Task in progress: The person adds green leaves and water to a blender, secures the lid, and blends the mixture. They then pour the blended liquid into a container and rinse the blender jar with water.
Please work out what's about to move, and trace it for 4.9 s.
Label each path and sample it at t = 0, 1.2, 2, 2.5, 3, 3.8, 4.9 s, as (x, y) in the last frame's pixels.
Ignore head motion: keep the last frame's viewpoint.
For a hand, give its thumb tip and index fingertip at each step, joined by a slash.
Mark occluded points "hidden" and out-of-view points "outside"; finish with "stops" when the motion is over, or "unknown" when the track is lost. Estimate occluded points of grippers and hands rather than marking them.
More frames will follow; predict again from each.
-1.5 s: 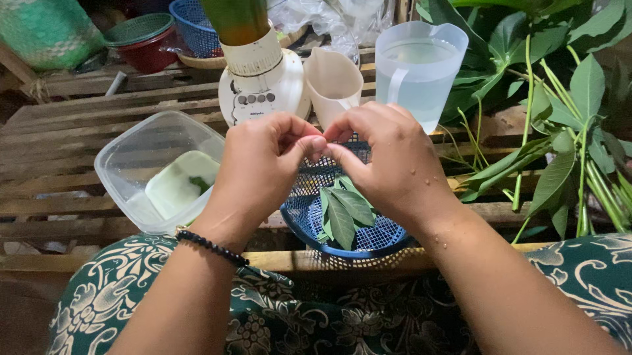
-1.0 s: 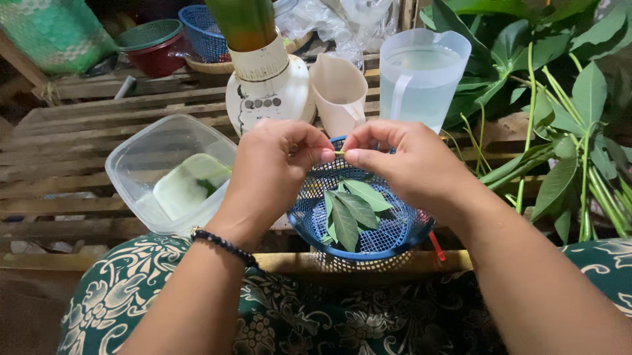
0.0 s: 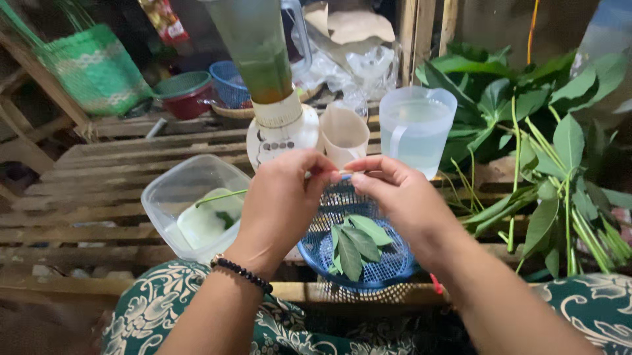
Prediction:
thin green leaf stalk: (259, 188) (330, 251) (362, 208) (344, 210) (340, 256) (384, 225) (142, 181)
bunch of bare green stems: (464, 187) (464, 187) (464, 187) (464, 187) (470, 175) (455, 150) (65, 147)
left hand: (333, 172)/(329, 169) (337, 165)/(346, 177) (361, 198)/(374, 213) (349, 208)/(353, 216) (332, 189)/(338, 198) (400, 190)/(398, 194) (121, 167)/(146, 175)
right hand: (357, 178)/(347, 171) (364, 172)/(356, 171) (395, 177)/(389, 179) (384, 182)/(378, 184) (429, 187)/(431, 185) (456, 176)/(436, 163) (161, 194)/(219, 115)

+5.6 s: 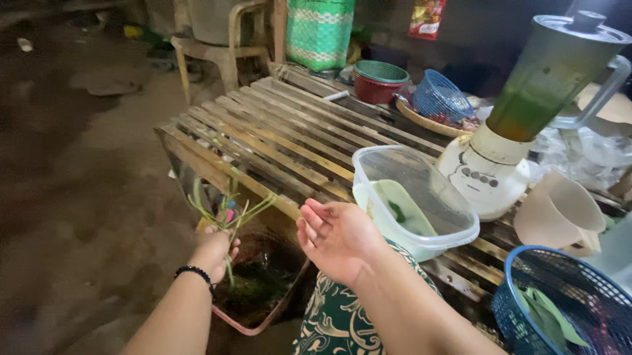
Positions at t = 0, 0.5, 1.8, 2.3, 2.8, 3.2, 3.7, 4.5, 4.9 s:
bunch of bare green stems: (227, 209) (239, 236) hidden hidden hidden hidden hidden hidden hidden
left hand: (229, 232)/(232, 228) (225, 198)/(175, 165) outside outside outside outside outside outside outside
right hand: (323, 207)/(310, 202) (332, 185)/(316, 169) outside outside outside outside outside outside outside

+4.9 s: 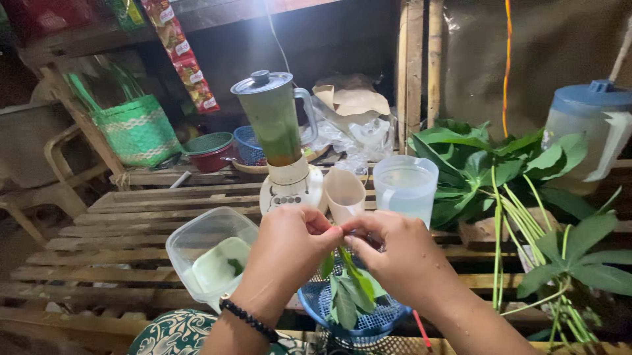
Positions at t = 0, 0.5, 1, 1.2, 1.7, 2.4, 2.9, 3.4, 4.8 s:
cassava leaf with stalk: (351, 268) (351, 267) (344, 268) (342, 275) (345, 263) (319, 238) (339, 233) (348, 244) (361, 247)
left hand: (338, 232)/(326, 235) (317, 238)/(320, 246) (318, 244)/(324, 251) (318, 248)/(321, 253) (322, 238)/(326, 245) (296, 218)/(305, 227) (322, 207)/(328, 217) (346, 241)/(343, 249) (358, 247)/(357, 249)
right hand: (349, 240)/(343, 224) (367, 231)/(357, 231) (327, 238)/(316, 231) (321, 246)/(324, 244) (345, 230)/(345, 232) (347, 215)/(339, 208) (327, 214)/(326, 209) (355, 245)/(354, 244) (367, 246)/(362, 249)

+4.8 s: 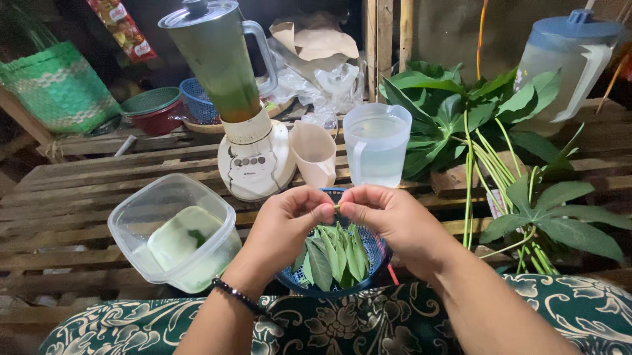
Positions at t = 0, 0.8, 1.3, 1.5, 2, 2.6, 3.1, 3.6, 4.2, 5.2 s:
cassava leaf with stalk: (337, 208) (319, 200) (303, 198) (296, 207) (279, 185) (230, 179) (301, 226) (321, 203) (326, 191) (294, 208)
left hand: (334, 209)/(333, 210) (309, 207)/(315, 214) (297, 195)/(305, 196) (296, 184)/(306, 186) (242, 158)/(251, 158) (185, 167)/(195, 165) (312, 187)/(313, 180) (313, 207)/(306, 206) (320, 196)/(317, 198) (290, 197)/(302, 202)
right hand: (343, 207)/(338, 210) (376, 168)/(366, 177) (325, 183)/(314, 181) (313, 177)/(307, 176) (321, 185)/(317, 196) (376, 169)/(371, 169) (330, 183)/(318, 181) (328, 205)/(324, 191) (334, 192)/(325, 194) (345, 188)/(335, 178)

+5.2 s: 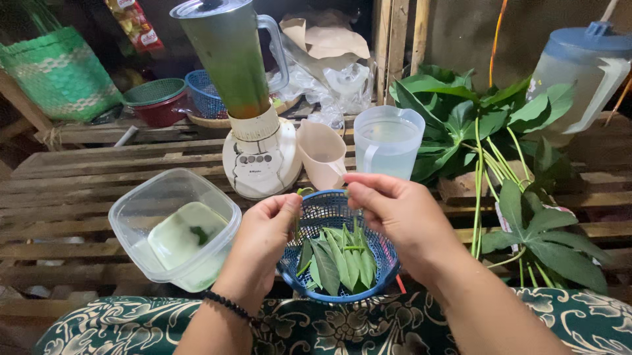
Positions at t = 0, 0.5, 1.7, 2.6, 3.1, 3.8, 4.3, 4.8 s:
cassava leaf with stalk: (300, 209) (305, 217) (309, 189) (348, 209) (369, 238) (228, 225) (119, 215) (26, 335)
left hand: (296, 198)/(307, 204) (298, 194)/(310, 204) (304, 202)/(310, 187) (336, 211)/(334, 207) (315, 211)/(315, 195) (306, 225)/(320, 217) (115, 217)/(129, 205) (9, 337)/(25, 331)
right hand: (354, 192)/(344, 181) (328, 204)/(328, 204) (392, 171)/(390, 180) (363, 192)/(354, 198) (354, 212)/(344, 217) (304, 221)/(299, 206) (122, 215)/(123, 205) (14, 310)/(10, 297)

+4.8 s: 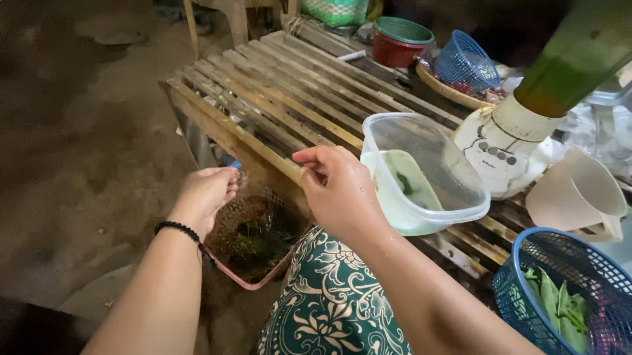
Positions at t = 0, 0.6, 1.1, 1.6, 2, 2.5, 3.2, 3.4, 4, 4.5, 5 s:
clear blender jar with handle: (575, 61) (575, 61) (575, 61) (575, 61) (575, 61) (575, 61) (575, 61) (575, 61) (580, 76) outside outside
left hand: (234, 172)/(239, 174) (248, 171)/(246, 166) (415, 122)/(415, 113) (494, 159)/(494, 147) (506, 162)/(512, 153) (496, 165)/(506, 158) (509, 86)/(493, 74) (564, 2)/outside outside outside outside
right hand: (305, 171)/(302, 158) (334, 173)/(330, 160) (512, 180)/(504, 163) (509, 193)/(517, 170) (508, 182)/(511, 168) (520, 178)/(512, 161) (603, 121)/outside (613, 89)/outside (628, 96)/outside outside outside

